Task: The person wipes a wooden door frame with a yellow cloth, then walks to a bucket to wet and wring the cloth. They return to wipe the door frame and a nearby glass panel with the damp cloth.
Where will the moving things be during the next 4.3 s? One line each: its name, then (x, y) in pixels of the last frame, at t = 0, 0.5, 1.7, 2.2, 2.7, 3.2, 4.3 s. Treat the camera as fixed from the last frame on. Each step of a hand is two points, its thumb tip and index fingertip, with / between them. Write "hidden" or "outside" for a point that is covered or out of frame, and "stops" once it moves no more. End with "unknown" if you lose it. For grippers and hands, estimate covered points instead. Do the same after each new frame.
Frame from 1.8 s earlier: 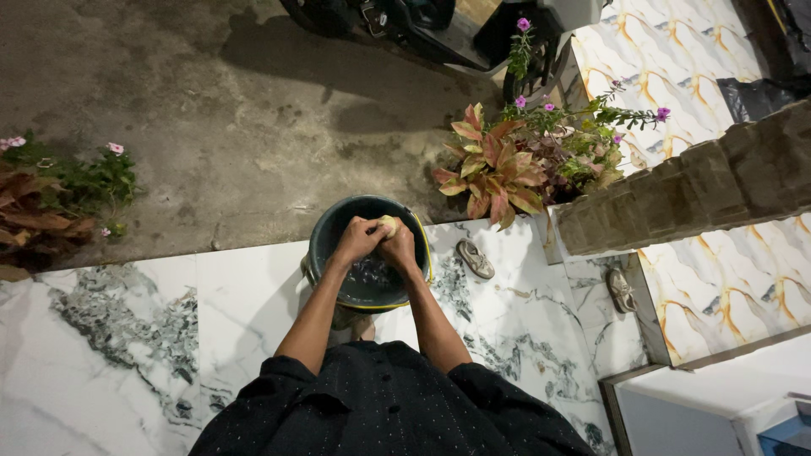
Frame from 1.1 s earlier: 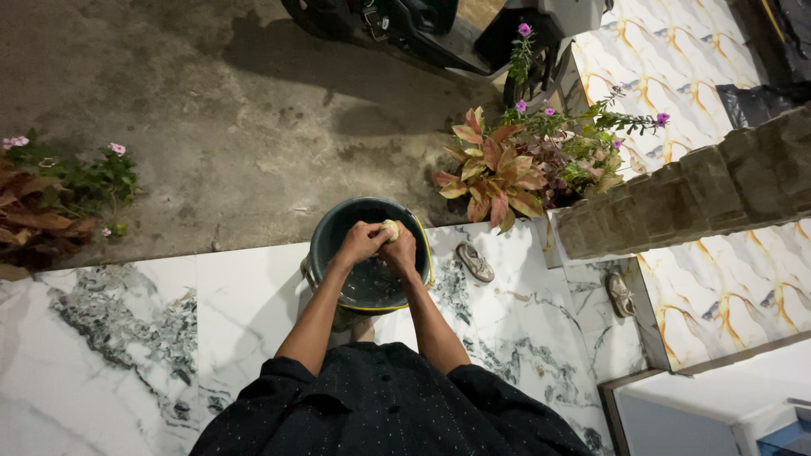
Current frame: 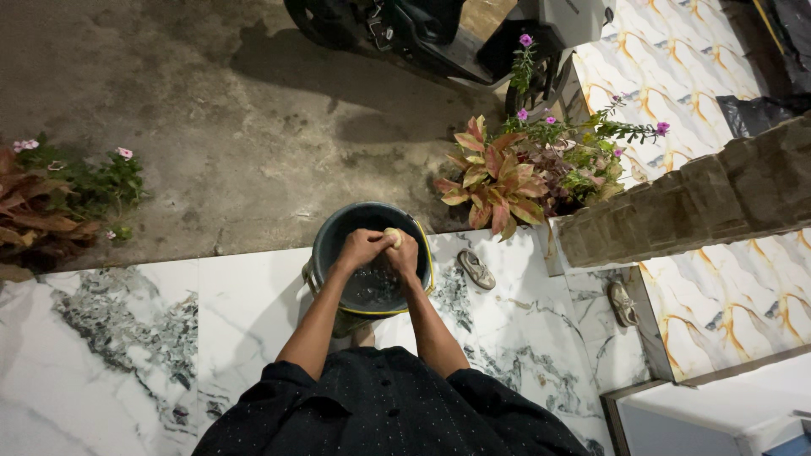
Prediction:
yellow cloth: (393, 237) (373, 229) hidden hidden (379, 236) stops
left hand: (394, 238)/(385, 240) (375, 223)/(367, 250) (368, 213)/(371, 241) (370, 229)/(370, 239) (374, 224)/(374, 232) stops
right hand: (383, 237)/(388, 238) (364, 253)/(370, 228) (373, 247)/(374, 236) (368, 247)/(378, 240) (363, 242)/(378, 235) (364, 242)/(372, 236) (364, 243)/(367, 237)

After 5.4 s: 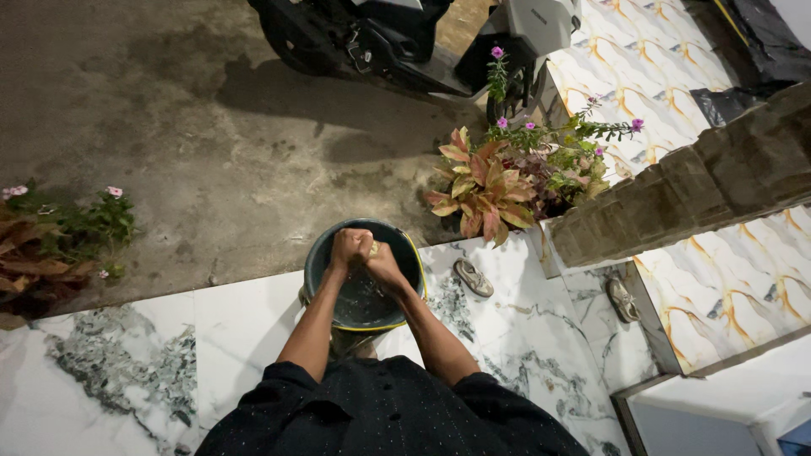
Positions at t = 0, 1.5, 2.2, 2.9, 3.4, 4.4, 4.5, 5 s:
yellow cloth: (373, 251) (375, 236) (362, 223) (381, 241) (370, 253) (605, 354) (639, 378) outside
left hand: (367, 235)/(364, 243) (370, 232)/(366, 218) (352, 222)/(348, 211) (368, 237)/(366, 224) (371, 260)/(368, 233) (547, 323)/(547, 317) (582, 336)/(580, 331) (713, 404)/(709, 401)
right hand: (357, 247)/(356, 257) (387, 230)/(388, 220) (371, 239)/(373, 230) (394, 226)/(394, 226) (391, 237)/(392, 235) (677, 382)/(681, 381) (710, 417)/(720, 419) outside

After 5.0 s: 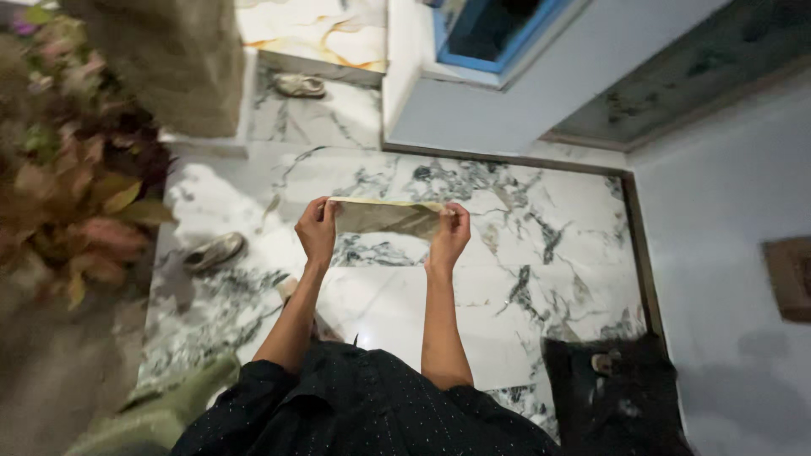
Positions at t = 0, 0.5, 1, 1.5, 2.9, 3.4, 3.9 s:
yellow cloth: (387, 217) (396, 78) outside outside outside outside outside
left hand: (331, 201)/(330, 197) (345, 56)/(344, 59) outside outside outside outside outside
right hand: (444, 211)/(448, 206) (447, 96)/(451, 83) (496, 16)/outside outside outside outside outside

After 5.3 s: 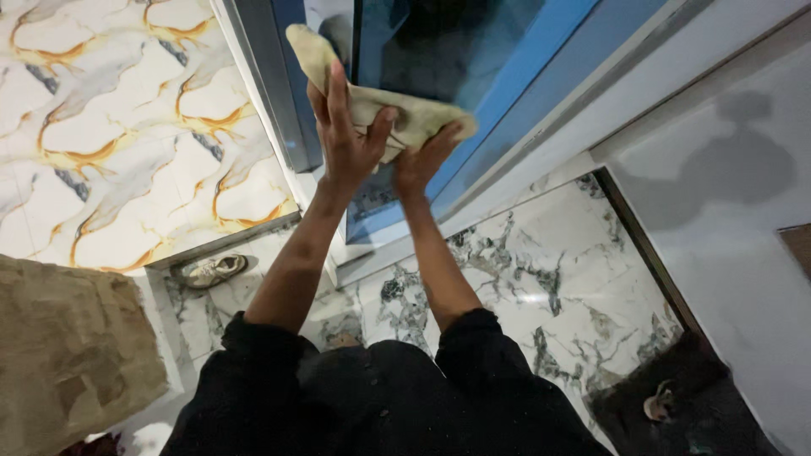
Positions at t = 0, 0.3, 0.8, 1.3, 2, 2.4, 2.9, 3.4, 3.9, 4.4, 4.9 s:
yellow cloth: (387, 114) (401, 111) (395, 119) (375, 142) (338, 101) (336, 182) (332, 111) (321, 121) (314, 92) (300, 91) (307, 110)
left hand: (392, 106)/(335, 63) (392, 105)/(334, 65) (393, 105)/(334, 64) (367, 140)/(324, 94) (314, 73)/outside (321, 163)/(314, 131) (318, 100)/(307, 42) (310, 95)/(295, 35) (285, 55)/outside (277, 30)/outside (280, 70)/(264, 25)
right hand: (408, 140)/(457, 123) (437, 104)/(482, 65) (404, 125)/(463, 97) (382, 168)/(425, 147) (358, 114)/(436, 90) (349, 185)/(394, 169) (352, 124)/(412, 113) (336, 132)/(391, 119) (329, 119)/(388, 126) (323, 138)/(363, 126) (334, 139)/(385, 142)

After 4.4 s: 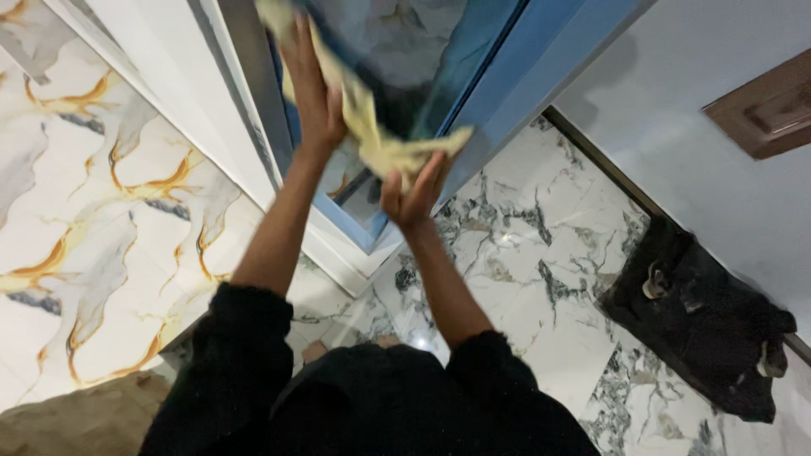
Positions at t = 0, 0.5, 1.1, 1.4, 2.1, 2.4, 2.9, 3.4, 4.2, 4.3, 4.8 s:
yellow cloth: (370, 137) (368, 150) (431, 119) (410, 166) (447, 146) (426, 185) (480, 99) (420, 194) (415, 194) (370, 212) (145, 211)
left hand: (333, 87)/(301, 33) (339, 123)/(302, 84) (416, 108)/(372, 31) (402, 171)/(357, 119) (443, 148)/(386, 99) (422, 186)/(372, 169) (463, 106)/(398, 66) (416, 195)/(369, 176) (385, 185)/(334, 142) (333, 190)/(281, 165) (97, 245)/(31, 234)
right hand: (398, 171)/(442, 150) (397, 168)/(444, 154) (482, 111)/(524, 67) (440, 151)/(475, 123) (492, 111)/(522, 72) (457, 163)/(471, 136) (512, 71)/(557, 32) (443, 174)/(459, 146) (428, 204)/(449, 178) (393, 237)/(407, 213) (196, 193)/(213, 152)

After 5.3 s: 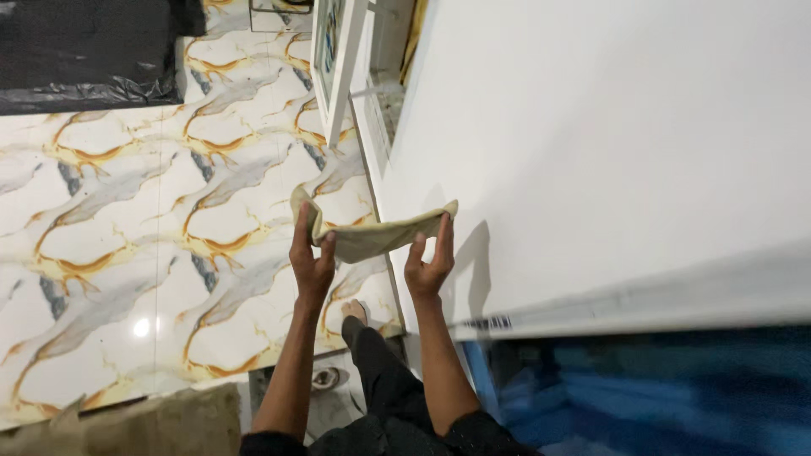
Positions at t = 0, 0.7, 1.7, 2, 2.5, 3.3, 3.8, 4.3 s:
yellow cloth: (374, 237) outside outside outside outside outside outside outside
left hand: (330, 232)/(305, 205) outside outside outside outside outside outside outside
right hand: (422, 234)/(446, 214) outside outside outside outside outside outside outside

